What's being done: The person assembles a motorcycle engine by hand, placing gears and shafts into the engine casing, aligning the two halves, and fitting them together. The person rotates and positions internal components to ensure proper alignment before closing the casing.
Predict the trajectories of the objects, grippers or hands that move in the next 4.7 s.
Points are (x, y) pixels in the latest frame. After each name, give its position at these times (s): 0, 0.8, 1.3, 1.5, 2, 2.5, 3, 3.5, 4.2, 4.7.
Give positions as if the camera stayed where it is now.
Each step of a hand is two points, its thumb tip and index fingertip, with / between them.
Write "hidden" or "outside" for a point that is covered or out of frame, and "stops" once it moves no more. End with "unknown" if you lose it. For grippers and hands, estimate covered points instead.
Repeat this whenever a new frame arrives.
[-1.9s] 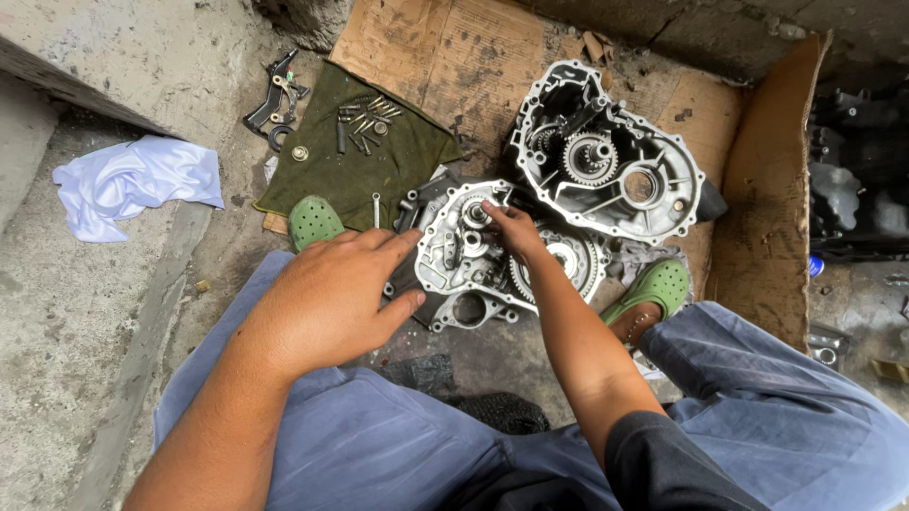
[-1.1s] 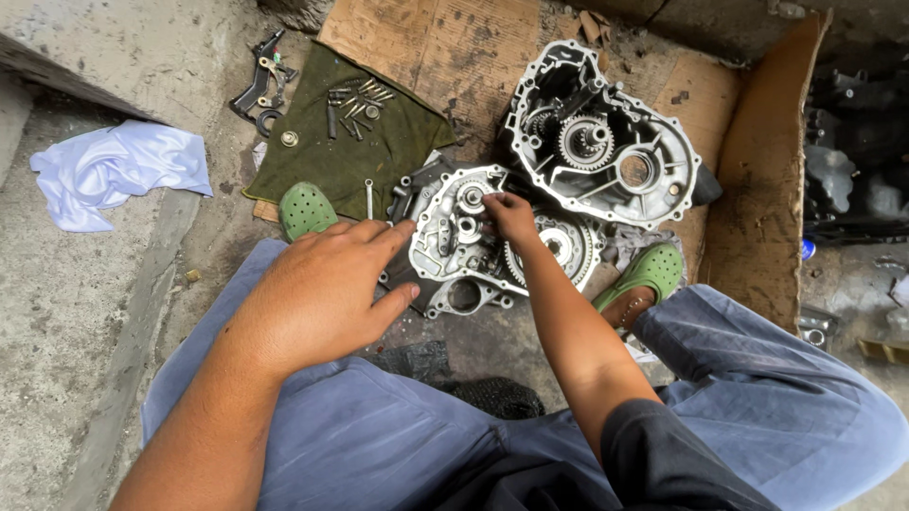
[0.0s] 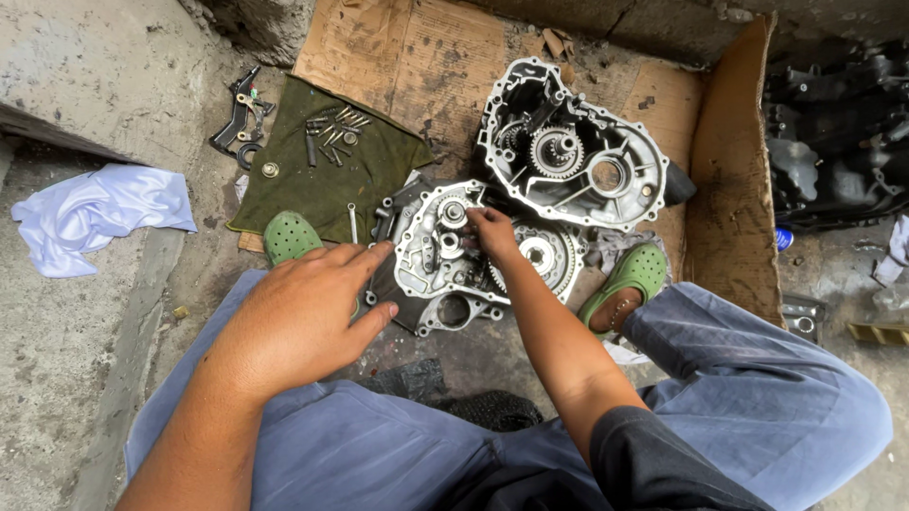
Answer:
right hand: (465, 204)/(463, 209) (457, 207)/(458, 211) (454, 208)/(461, 216) (462, 206)/(458, 211) (460, 208)/(457, 212) (449, 212)/(451, 219) (462, 208)/(456, 210) (447, 208)/(452, 216) stops

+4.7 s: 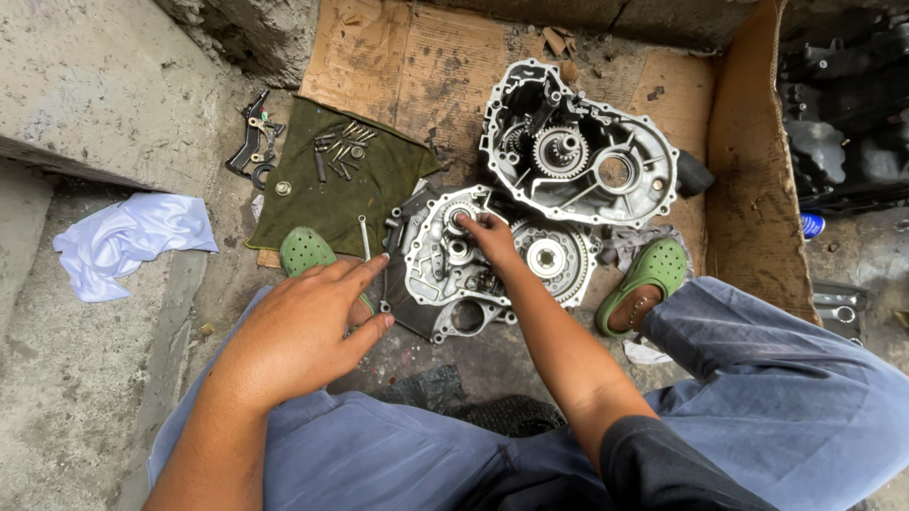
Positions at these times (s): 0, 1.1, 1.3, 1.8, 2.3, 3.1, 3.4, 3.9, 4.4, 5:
silver engine casing half with gear shafts: (577, 149) (577, 149) (577, 149) (577, 149) (577, 149) (577, 149) (577, 149) (577, 149) (577, 149) (552, 177)
left hand: (386, 321)/(383, 253) (386, 321)/(381, 255) (388, 320)/(384, 255) (384, 318)/(382, 251) (381, 323)/(381, 257) (385, 320)/(382, 252) (386, 322)/(385, 254) (384, 292)/(375, 232) (404, 102)/(403, 113) (458, 88)/(451, 129)
right hand: (457, 215)/(464, 219) (459, 216)/(472, 203) (453, 246)/(469, 235) (478, 220)/(480, 214) (477, 225)/(478, 222) (476, 215)/(474, 219) (475, 210)/(474, 215) (489, 217)/(491, 221) (679, 129)/(684, 138) (599, 147)/(578, 189)

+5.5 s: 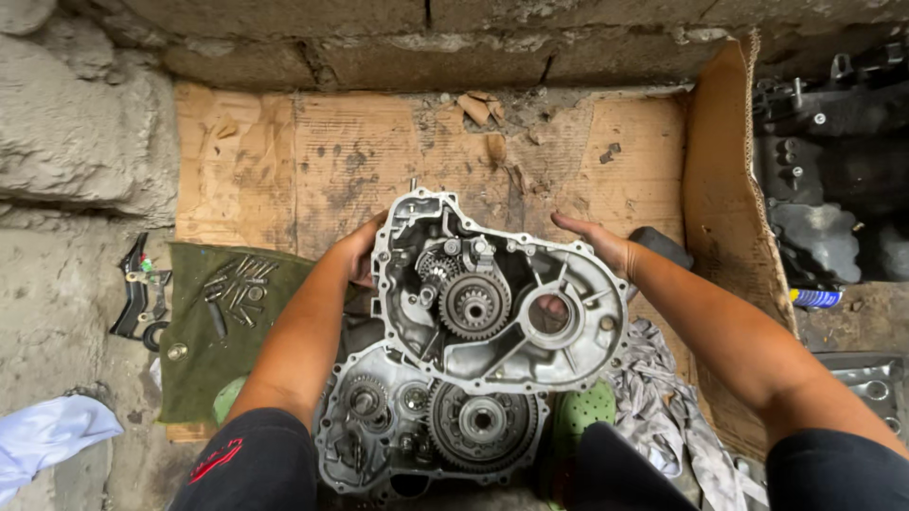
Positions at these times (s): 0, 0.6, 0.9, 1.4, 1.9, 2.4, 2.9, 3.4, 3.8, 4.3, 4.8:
silver engine casing half with gear shafts: (494, 298) (485, 329) (482, 328) (489, 297) (421, 371) (441, 365) (472, 368) (456, 371) (421, 400) (369, 436) (359, 489)
left hand: (393, 206)/(412, 245) (420, 236)/(438, 260) (406, 244)/(429, 257) (421, 227)/(449, 221) (346, 224)/(383, 207) (380, 220)/(411, 258) (491, 181)/(460, 232) (474, 174)/(438, 226) (446, 212)/(397, 245) (369, 225)/(366, 249) (295, 301)/(283, 281)
right hand: (557, 215)/(544, 261) (547, 273)/(532, 308) (557, 297)/(550, 329) (672, 385)/(646, 282) (637, 505)/(588, 308) outside/(661, 341) outside/(625, 390) (579, 492)/(605, 374) (575, 469)/(587, 346) (522, 427)/(500, 320) (484, 460)/(444, 380)

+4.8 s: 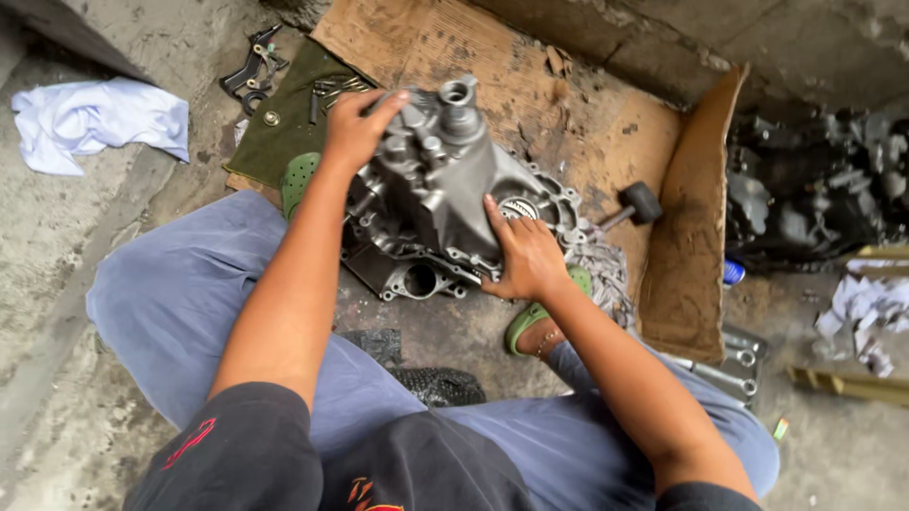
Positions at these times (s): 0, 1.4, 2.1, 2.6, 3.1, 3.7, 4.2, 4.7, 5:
silver engine casing half with gear shafts: (452, 187) (420, 179) (401, 151) (373, 135) (370, 135) (396, 171) (427, 198) (488, 200) (493, 206)
left hand: (404, 101)/(386, 95) (311, 87)/(338, 87) (267, 51)/(298, 57) (235, 36)/(268, 45) (222, 47)/(256, 54) (253, 63)/(287, 71) (320, 90)/(328, 108) (424, 76)/(430, 92) (447, 74)/(438, 91)
right hand: (485, 282)/(493, 193) (539, 179)/(550, 183) (530, 150)/(546, 140) (503, 141)/(520, 132) (498, 145)/(520, 134) (507, 191)/(521, 181) (529, 219)/(533, 217) (574, 220)/(559, 215) (579, 226)/(560, 215)

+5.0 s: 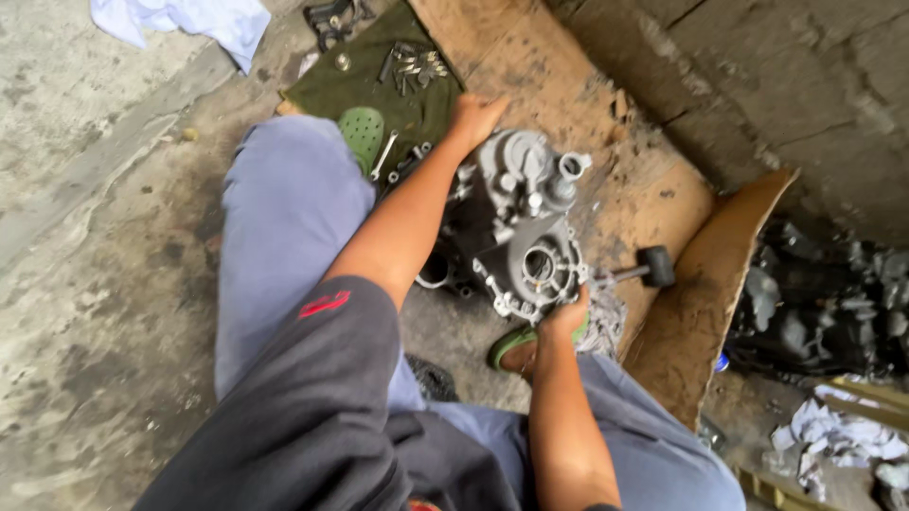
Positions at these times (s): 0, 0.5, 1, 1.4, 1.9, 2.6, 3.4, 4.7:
silver engine casing half with gear shafts: (520, 220) (532, 221) (525, 222) (520, 226) (513, 226) (483, 225) (478, 214) (497, 229)
left hand: (524, 81)/(507, 93) (517, 97)/(503, 106) (505, 104)/(495, 126) (499, 112)/(494, 133) (491, 115)/(480, 136) (449, 109)/(448, 128) (440, 104)/(439, 124) (468, 110)/(465, 136)
right hand: (593, 268)/(578, 251) (592, 263)/(568, 245) (601, 257)/(577, 244) (594, 267)/(572, 252) (590, 264)/(569, 259) (570, 260)/(558, 256) (570, 254)/(560, 249) (585, 260)/(565, 252)

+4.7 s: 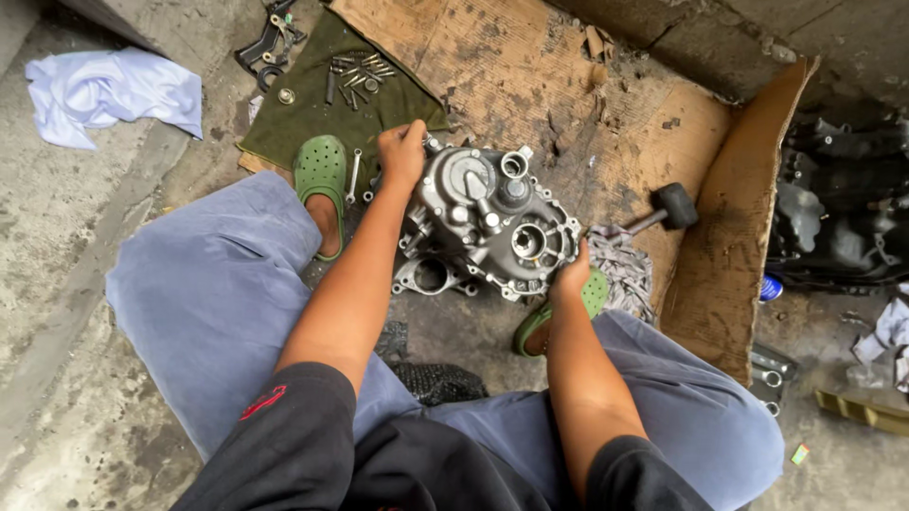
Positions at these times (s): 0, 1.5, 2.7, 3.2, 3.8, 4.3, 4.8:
silver engine casing half with gear shafts: (490, 216) (476, 227) (516, 148) (526, 156) (510, 156) (515, 139) (504, 154)
left hand: (423, 106)/(428, 133) (434, 118)/(419, 136) (508, 1)/(502, 26) (507, 6)/(499, 28) (479, 17)/(472, 41) outside/(491, 22) (479, 14)/(475, 34)
right hand: (593, 221)/(572, 217) (577, 234)/(565, 231) (592, 184)/(577, 185) (591, 188)/(582, 185) (587, 191)/(577, 192) (587, 187)/(573, 187) (585, 198)/(571, 214)

